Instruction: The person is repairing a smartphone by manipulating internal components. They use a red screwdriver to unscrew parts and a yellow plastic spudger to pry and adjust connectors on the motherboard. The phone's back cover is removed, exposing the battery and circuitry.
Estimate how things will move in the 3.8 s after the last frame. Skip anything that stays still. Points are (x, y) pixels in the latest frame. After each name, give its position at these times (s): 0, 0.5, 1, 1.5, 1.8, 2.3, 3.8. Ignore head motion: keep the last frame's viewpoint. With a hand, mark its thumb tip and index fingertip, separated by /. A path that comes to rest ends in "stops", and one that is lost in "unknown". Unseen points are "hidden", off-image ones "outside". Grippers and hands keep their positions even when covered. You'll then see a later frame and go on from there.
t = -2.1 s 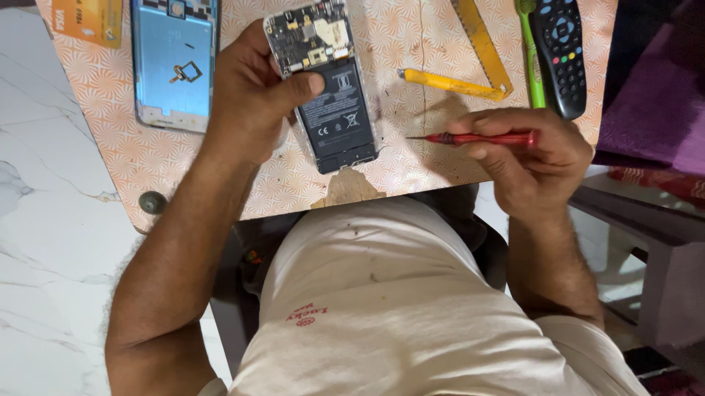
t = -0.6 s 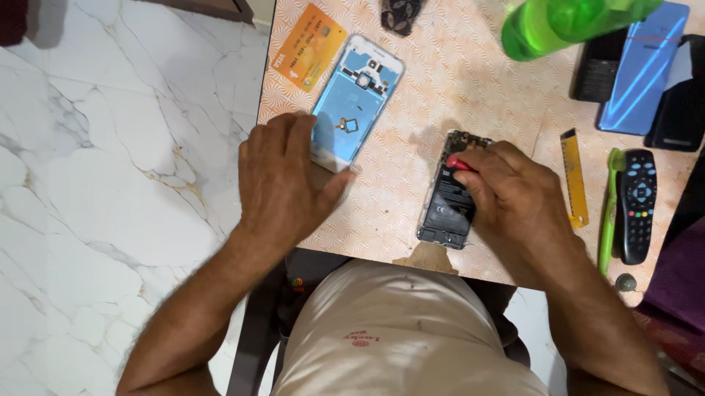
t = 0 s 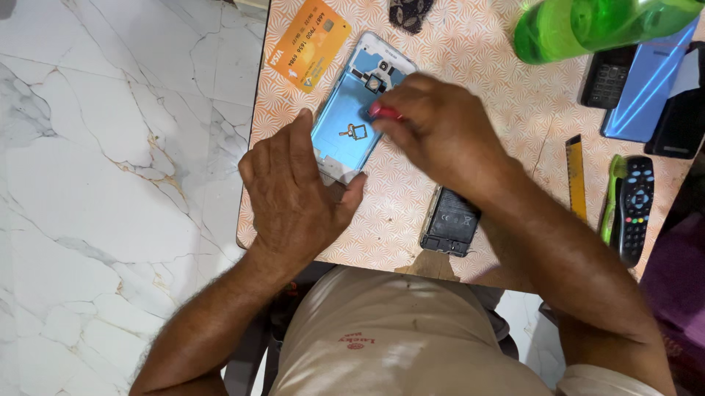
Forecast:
red screwdriver: (386, 112) (366, 131) (474, 162) (508, 179) (517, 193) (548, 182) (508, 137)
small blue fingerprint sensor with flex cable: (357, 132) (360, 144) (435, 173) (474, 186) (494, 201) (525, 189) hidden
left hand: (359, 178)/(302, 111) (358, 176)/(300, 111) (361, 179)/(317, 112) (423, 220)/(428, 178) (437, 214)/(443, 183) (429, 212)/(436, 190) (432, 245)/(445, 192)
right hand: (375, 130)/(378, 110) (362, 149)/(370, 134) (441, 178)/(440, 169) (477, 195)/(476, 184) (486, 205)/(486, 197) (520, 189)/(528, 179) (478, 154)/(503, 131)

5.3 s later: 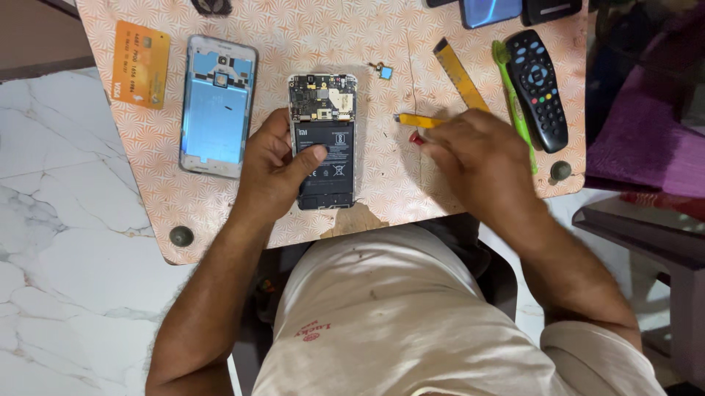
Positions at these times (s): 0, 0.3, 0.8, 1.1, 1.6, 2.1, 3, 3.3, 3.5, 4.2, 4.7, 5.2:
opened smartphone with exposed battery: (324, 141) (329, 140) (334, 144) (340, 147) (374, 189) (342, 146) (346, 153) (351, 152) (353, 152) (363, 163) stops
red screwdriver: (425, 142) (456, 155) (456, 155) (456, 155) (456, 155) (456, 155) (456, 155) (456, 155) (456, 155) hidden hidden hidden
small blue fingerprint sensor with flex cable: (384, 73) (384, 73) (384, 73) (384, 73) (384, 73) (384, 73) (396, 80) (397, 76) (393, 75) (352, 134) (353, 131) (359, 133)
left hand: (327, 148)/(321, 118) (324, 151)/(320, 122) (331, 155)/(327, 117) (336, 157)/(332, 119) (361, 206)/(351, 155) (335, 162)/(329, 119) (338, 160)/(334, 122) (340, 157)/(336, 117) (339, 155)/(331, 107) (333, 160)/(330, 115) (331, 155)/(333, 121) (322, 166)/(335, 126)
right hand: (420, 149)/(429, 133) (437, 206)/(444, 180) (429, 210)/(434, 190) (422, 208)/(426, 192) (405, 209)/(408, 196) (400, 205)/(403, 195) (397, 88)/(406, 70) (398, 86)/(405, 77) (402, 84)/(406, 76) (360, 143)/(356, 127) (366, 133)/(367, 123) (374, 125)/(379, 110)

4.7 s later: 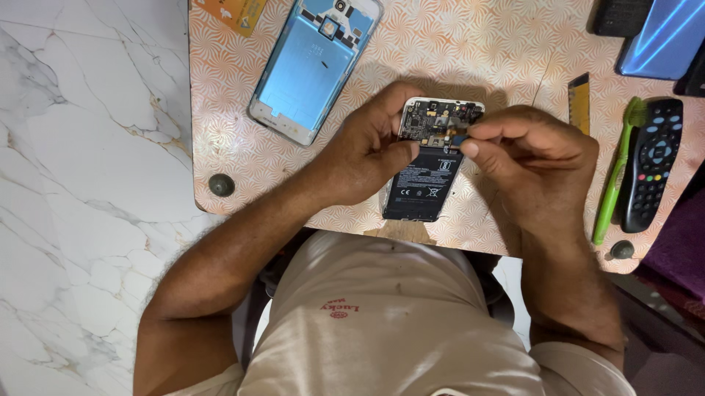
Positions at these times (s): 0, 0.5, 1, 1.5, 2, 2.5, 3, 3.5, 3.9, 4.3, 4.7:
small blue fingerprint sensor with flex cable: (457, 139) (459, 141) (449, 140) (457, 150) (459, 153) (467, 149) (467, 148) (466, 148) (469, 154) (636, 157) (644, 170)
left hand: (411, 147)/(433, 112) (397, 155)/(435, 121) (400, 154)/(436, 109) (399, 154)/(436, 123) (399, 153)/(434, 119) (398, 155)/(435, 119) (399, 152)/(438, 119) (398, 155)/(436, 120) (398, 155)/(437, 121) (394, 152)/(433, 106) (394, 149)/(430, 115)
right hand: (468, 145)/(477, 136) (479, 138)/(494, 126) (467, 134)/(489, 125) (481, 143)/(502, 136) (485, 147)/(502, 137) (491, 142)/(512, 133) (491, 141)/(513, 126) (490, 141)/(511, 132) (496, 151)/(513, 141) (671, 146)/(636, 135) (671, 178)/(645, 133)

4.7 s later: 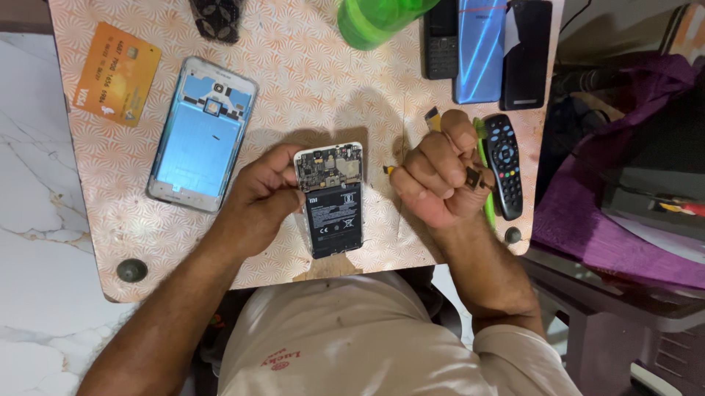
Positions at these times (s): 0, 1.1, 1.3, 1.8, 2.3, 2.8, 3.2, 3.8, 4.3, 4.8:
small blue fingerprint sensor with flex cable: (474, 177) (388, 186) (360, 181) (345, 182) (342, 184) stops
left hand: (303, 199)/(325, 165) (309, 198)/(332, 165) (312, 197)/(330, 162) (312, 192)/(325, 157) (313, 195)/(323, 166) (313, 196)/(323, 169) (313, 192)/(325, 170) stops
right hand: (494, 178)/(470, 150) (402, 177)/(419, 162) (376, 172)/(393, 166) (358, 179)/(375, 175) stops

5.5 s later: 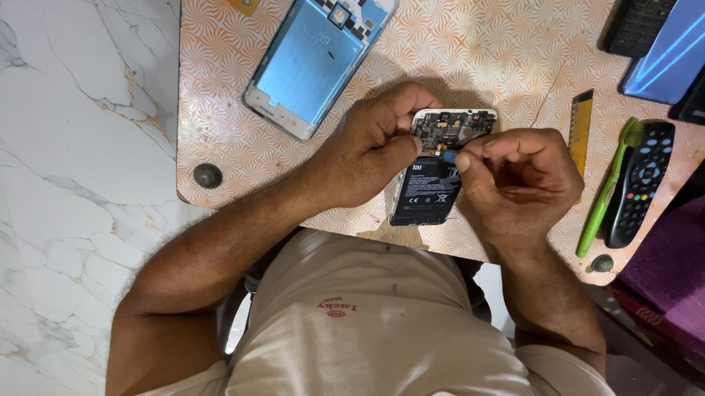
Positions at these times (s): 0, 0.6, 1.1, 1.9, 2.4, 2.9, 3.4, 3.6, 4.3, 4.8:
right hand: (466, 153)/(491, 152) (465, 153)/(488, 152) (465, 154)/(488, 151) (460, 150)/(483, 147) (460, 151)/(484, 150) (450, 167)/(500, 102) (444, 151)/(483, 101) (446, 153)/(486, 100) stops

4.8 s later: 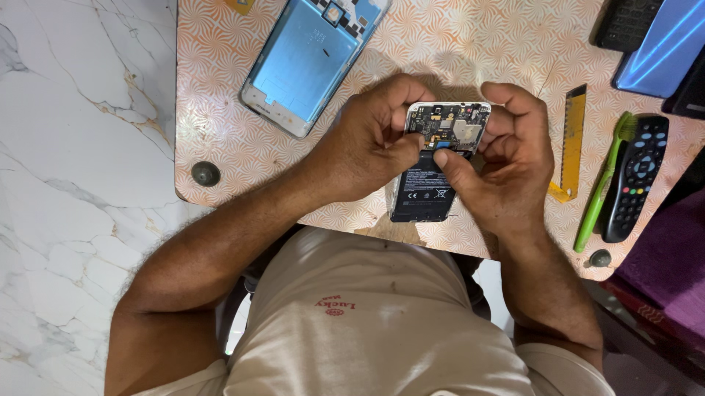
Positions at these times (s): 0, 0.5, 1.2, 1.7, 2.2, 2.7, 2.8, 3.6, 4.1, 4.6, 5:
small blue fingerprint sensor with flex cable: (442, 144) (441, 134) (440, 135) (441, 144) (456, 147) (452, 142) (452, 143) (447, 142) (447, 145) stops
left hand: (415, 141)/(432, 117) (414, 130)/(428, 100) (408, 133)/(427, 103) (408, 130)/(427, 104) (412, 131)/(437, 100) (411, 136)/(439, 108) (411, 136)/(438, 108) (411, 140)/(439, 110) (411, 141)/(438, 110) stops
right hand: (440, 149)/(485, 96) (432, 146)/(450, 125) (443, 139)/(454, 129) (439, 147)/(457, 143) (469, 150)/(478, 144) (463, 145)/(491, 137) (463, 145)/(490, 140) (462, 143)/(488, 142) (460, 145)/(487, 145) stops

